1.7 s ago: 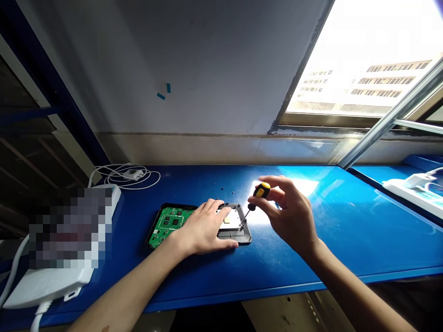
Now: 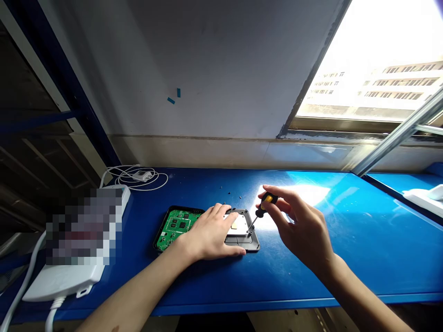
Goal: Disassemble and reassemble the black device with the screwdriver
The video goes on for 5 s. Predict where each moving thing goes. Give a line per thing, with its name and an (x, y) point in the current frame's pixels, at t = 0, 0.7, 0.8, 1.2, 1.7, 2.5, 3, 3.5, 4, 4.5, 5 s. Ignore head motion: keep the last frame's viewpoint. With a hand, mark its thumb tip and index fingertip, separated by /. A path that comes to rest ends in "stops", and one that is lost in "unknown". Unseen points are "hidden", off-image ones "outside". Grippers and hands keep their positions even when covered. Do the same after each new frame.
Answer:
black and yellow screwdriver: (263, 207) (260, 209) (258, 207) (263, 175) (255, 179) (249, 193) stops
left hand: (246, 255)/(239, 218) (244, 254)/(239, 218) (244, 254)/(239, 218) (245, 255)/(239, 220) (253, 260)/(240, 217) (226, 235)/(220, 221) (227, 244)/(223, 231) (229, 244)/(226, 230) (226, 241)/(225, 230) stops
right hand: (264, 204)/(262, 189) (259, 203)/(257, 190) (257, 203)/(253, 187) (268, 169)/(278, 161) (258, 174)/(267, 169) (254, 180)/(255, 175) (250, 183)/(252, 178) (250, 183)/(252, 177) (251, 183)/(254, 177) (251, 183)/(255, 176) (253, 192)/(253, 174)

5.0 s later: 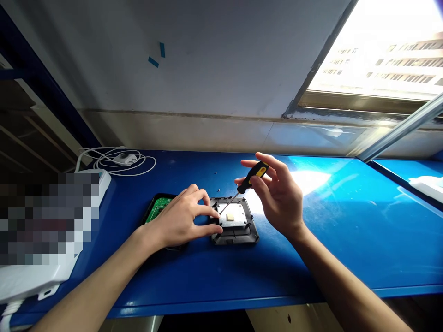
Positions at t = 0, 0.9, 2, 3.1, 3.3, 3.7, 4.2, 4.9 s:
black and yellow screwdriver: (246, 184) (230, 189) (224, 189) (228, 191) (225, 190) (227, 190) (225, 190) (230, 190)
right hand: (254, 179)/(255, 156) (223, 183)/(218, 171) (232, 183)/(215, 160) (222, 184)/(217, 170) (229, 179)/(218, 160) (236, 180)/(222, 157) (232, 183)/(218, 159) (227, 184)/(227, 169)

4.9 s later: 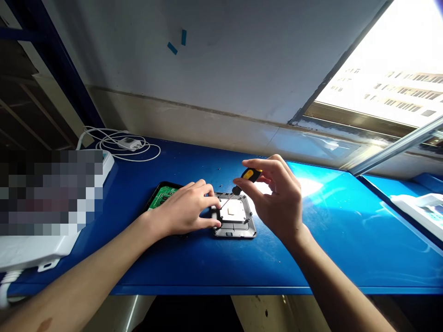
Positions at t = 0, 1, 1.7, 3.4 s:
black and yellow screwdriver: (242, 184) (241, 185) (241, 182) (259, 171)
right hand: (239, 178)/(241, 164) (244, 176)/(238, 159) (250, 176)/(239, 149) (261, 161)/(270, 145)

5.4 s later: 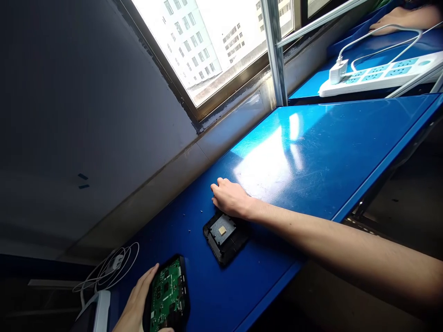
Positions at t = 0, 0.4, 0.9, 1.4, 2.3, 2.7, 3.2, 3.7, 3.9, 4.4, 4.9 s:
green circuit board: (166, 297) (189, 275) (182, 272) (180, 277) (180, 274) (171, 280) (169, 280) (165, 260) (163, 262) (160, 254) (154, 256)
black device case shell: (168, 299) (191, 277) (182, 274) (178, 280) (177, 280) (172, 287) (173, 286) (167, 295) (155, 305) stops
left hand: (166, 311)/(155, 263) (194, 289)/(174, 249) (204, 301)/(181, 242) (201, 315)/(180, 245) (204, 309)/(178, 244) (198, 310)/(177, 250) (200, 311)/(173, 246) (196, 294)/(164, 244) (189, 279)/(155, 239) (184, 266)/(158, 229) (184, 260)/(143, 237)
right hand: (215, 197)/(216, 194) (197, 219)/(195, 210) (204, 277)/(194, 243) (223, 292)/(203, 248) (226, 271)/(204, 250) (211, 263)/(192, 248) (212, 256)/(182, 243) (207, 244)/(183, 224) (206, 247)/(182, 224) (202, 237)/(177, 219) (199, 243)/(164, 218)

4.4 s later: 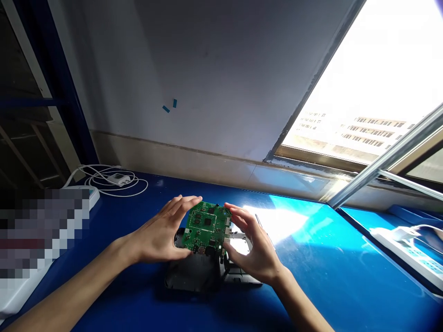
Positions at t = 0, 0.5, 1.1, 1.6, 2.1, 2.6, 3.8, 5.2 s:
green circuit board: (207, 228) (209, 225) (209, 226) (207, 233) (199, 250) (204, 227) (205, 228) (194, 234)
left hand: (186, 246)/(202, 200) (191, 242)/(199, 198) (197, 251)/(201, 201) (195, 240)/(210, 215) unknown
right hand: (228, 243)/(230, 212) (218, 244)/(232, 205) (217, 245)/(235, 206) (210, 251)/(223, 221) (204, 269)/(224, 213) (213, 249)/(241, 201) (217, 244)/(239, 200) (211, 253)/(220, 212)

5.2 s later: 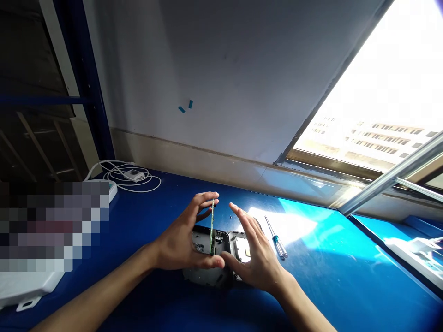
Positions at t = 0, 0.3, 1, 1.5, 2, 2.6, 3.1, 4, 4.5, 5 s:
green circuit board: (213, 231) (212, 233) (215, 233) (212, 250) (211, 254) (209, 255) (208, 258) stops
black device cover with metal plate: (244, 252) (244, 252) (244, 252) (244, 252) (244, 252) (244, 252) (244, 252) (244, 252) (244, 252) (254, 252)
left hand: (225, 266)/(218, 197) (221, 275)/(216, 200) (194, 296)/(205, 214) (188, 288)/(198, 214) (188, 288)/(204, 221) (191, 293)/(205, 224) (193, 298)/(208, 228) (202, 299)/(209, 230) (246, 294)/(242, 230) (243, 275)/(251, 218)
right hand: (225, 250)/(237, 211) (224, 257)/(238, 208) (234, 252)/(237, 209) (235, 264)/(230, 218) (234, 268)/(224, 224) (234, 268)/(226, 225) (231, 275)/(221, 230) (250, 215)/(248, 207) (253, 213)/(251, 205) (254, 214)/(247, 208)

